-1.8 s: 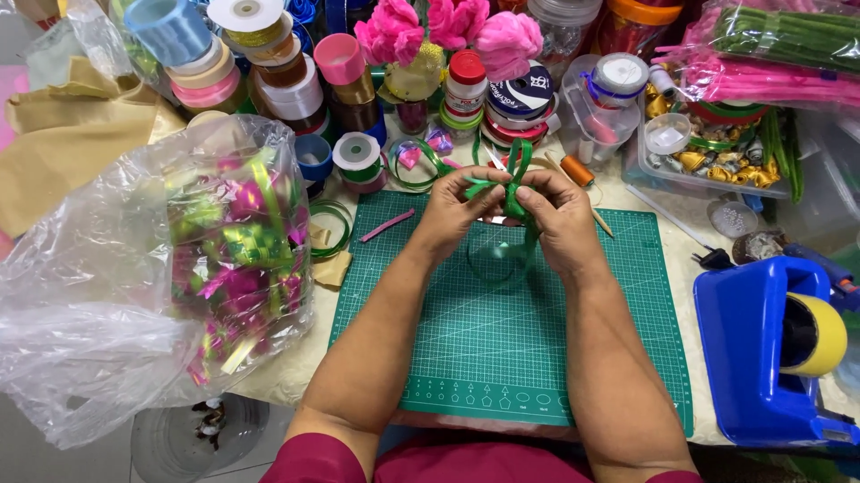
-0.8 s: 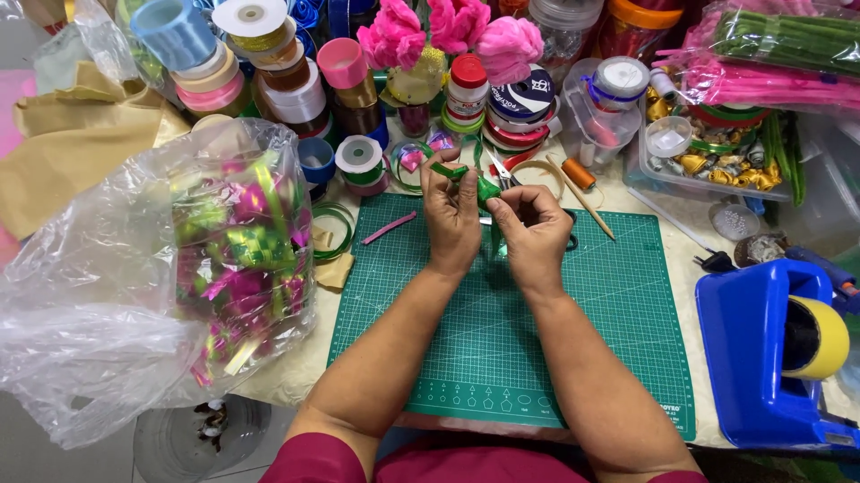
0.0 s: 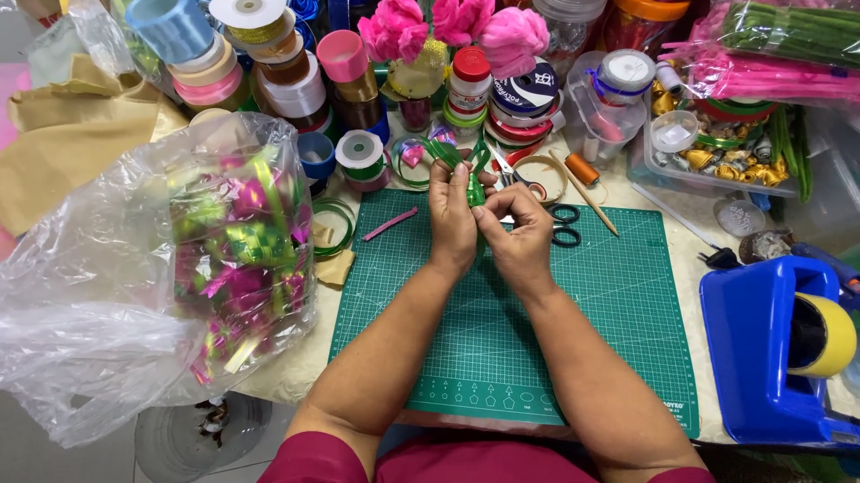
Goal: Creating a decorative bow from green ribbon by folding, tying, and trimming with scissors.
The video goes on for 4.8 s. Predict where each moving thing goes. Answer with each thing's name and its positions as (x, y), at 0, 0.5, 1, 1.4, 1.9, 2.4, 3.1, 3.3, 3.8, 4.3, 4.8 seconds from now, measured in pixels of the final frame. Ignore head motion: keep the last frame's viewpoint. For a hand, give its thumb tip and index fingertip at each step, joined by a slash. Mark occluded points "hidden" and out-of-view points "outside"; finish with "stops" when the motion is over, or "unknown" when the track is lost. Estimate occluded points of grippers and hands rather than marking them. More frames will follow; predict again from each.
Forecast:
green ribbon bow: (476, 190) (482, 187) (475, 188) (474, 190) (472, 188) (472, 189) (469, 191) (476, 192) (476, 199) (459, 185) (429, 170)
left hand: (459, 165)/(471, 162) (467, 167)/(476, 168) (449, 165)/(459, 169) (451, 162)/(461, 165) (450, 156)/(463, 162) (450, 155)/(462, 164) (448, 155)/(460, 159) (456, 156)/(472, 155) (455, 157)/(480, 169) (434, 151)/(454, 155) (400, 144)/(415, 147)
right hand: (474, 205)/(482, 210) (481, 199)/(486, 205) (473, 209)/(480, 207) (469, 212)/(476, 212) (473, 211)/(479, 212) (476, 205)/(475, 212) (469, 213)/(473, 218) (481, 205)/(483, 210) (493, 192)/(492, 195) (475, 207)/(485, 208) (488, 225)/(495, 228)

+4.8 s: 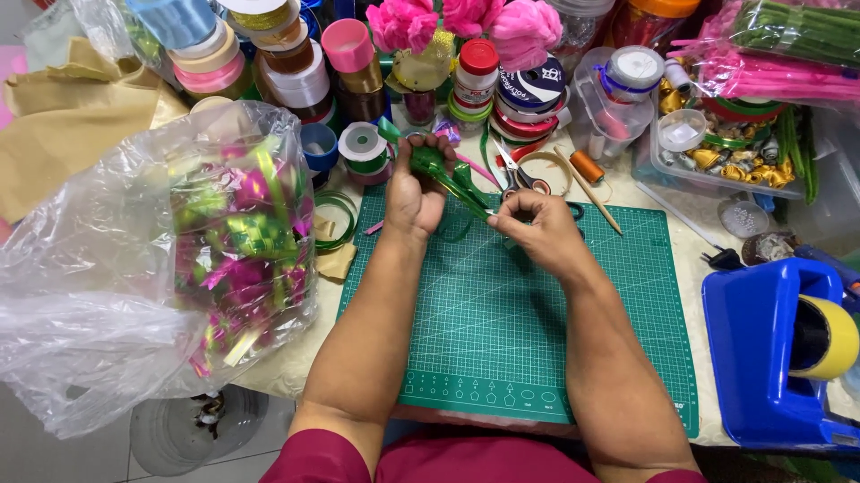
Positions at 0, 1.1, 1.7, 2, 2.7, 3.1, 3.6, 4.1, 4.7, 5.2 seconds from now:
green ribbon bow: (433, 164) (481, 177) (499, 175) (470, 159) (490, 175) (491, 178) (455, 176) (429, 166) (476, 185) (486, 205)
black-handled scissors: (571, 215) (571, 215) (571, 215) (571, 215) (571, 215) (571, 215) (548, 216) (572, 218) (617, 155) (615, 173)
left hand: (403, 137)/(419, 140) (454, 147)/(484, 151) (489, 161)/(501, 143) (491, 161)/(476, 140) (509, 168)/(502, 165) (474, 155)/(499, 148) (437, 138)/(449, 128) (413, 130)/(430, 136) (505, 176)/(509, 177) (522, 193)/(527, 194)
right hand: (491, 220)/(499, 225) (495, 194)/(490, 202) (515, 187)/(509, 198) (529, 186)/(523, 200) (506, 191)/(512, 170) (504, 185)/(504, 170) (558, 211)/(553, 200) (582, 234)/(590, 218) (545, 172)/(546, 170) (526, 186)/(536, 185)

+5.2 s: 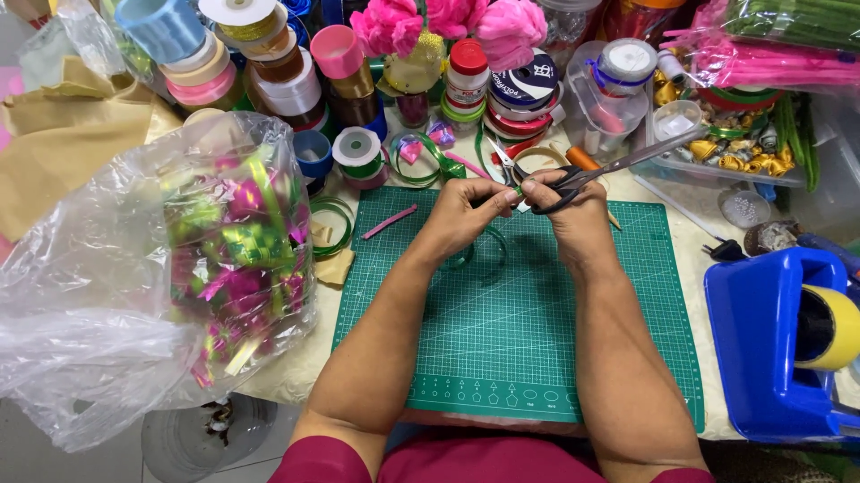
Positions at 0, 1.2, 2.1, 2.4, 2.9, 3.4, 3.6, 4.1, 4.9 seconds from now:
green ribbon bow: (481, 205) (462, 167) (411, 133) (403, 132) (402, 136) (402, 136) (403, 136) (402, 135) (444, 173)
black-handled scissors: (599, 172) (590, 188) (508, 178) (478, 189) (472, 191) (474, 191) (476, 191) (476, 190) (489, 181)
left hand: (516, 192)/(521, 194) (516, 178)/(514, 180) (453, 145)/(451, 154) (446, 143)/(444, 152) (453, 147)/(448, 156) (452, 148)/(447, 156) (451, 148)/(447, 158) (450, 148)/(446, 158) (428, 134)/(427, 122)
right hand: (521, 185)/(530, 183) (522, 176)/(526, 179) (479, 228)/(488, 216) (462, 226)/(471, 229) (461, 231)/(476, 238) (465, 232)/(482, 240) (471, 230)/(488, 238) (471, 230)/(490, 240) (478, 219)/(494, 235)

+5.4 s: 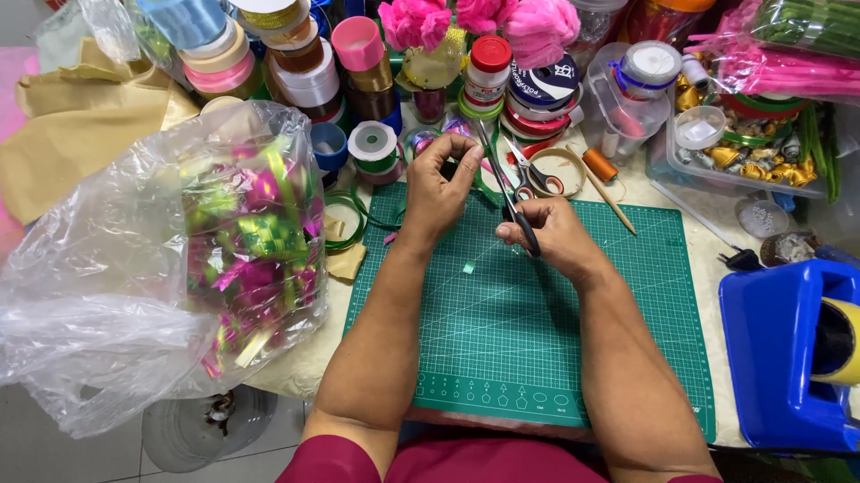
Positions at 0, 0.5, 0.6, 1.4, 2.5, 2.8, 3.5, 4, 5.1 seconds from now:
green ribbon bow: (453, 172) (452, 174) (453, 174) (456, 180) (463, 186) (465, 189) (463, 200) (476, 178) (527, 189)
black-handled scissors: (503, 185) (498, 188) (497, 187) (496, 185) (584, 200) (579, 202) (584, 207) stops
left hand: (480, 146)/(482, 152) (477, 148)/(480, 160) (477, 147)/(480, 159) (476, 148)/(481, 160) (444, 134)/(451, 138) (437, 142)/(440, 144) (435, 149)/(450, 150) (447, 136)/(463, 146) (300, 362)/(280, 294)
right hand: (493, 230)/(512, 240) (485, 230)/(502, 238) (483, 228)/(499, 236) (482, 225)/(498, 236) (608, 239)/(626, 221) (582, 213)/(589, 212) (521, 174)/(517, 173) (504, 197)/(500, 198) (506, 197)/(504, 180)

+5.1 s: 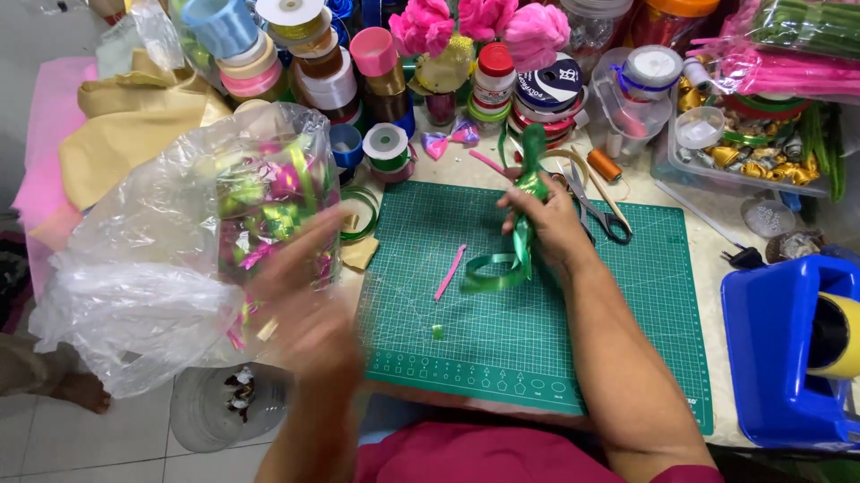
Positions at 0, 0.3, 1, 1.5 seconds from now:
green ribbon bow: (529, 185) (537, 212) (521, 201) (404, 313)
clear plastic bag of ribbon decorations: (199, 241) (199, 241) (206, 231) (308, 224)
left hand: (312, 331)/(298, 272) (40, 418)/(40, 426) (201, 302)/(50, 292) (327, 300)/(173, 261)
right hand: (509, 192)/(508, 177) (545, 166)/(525, 169) (536, 194)/(494, 188) (404, 332)/(340, 277)

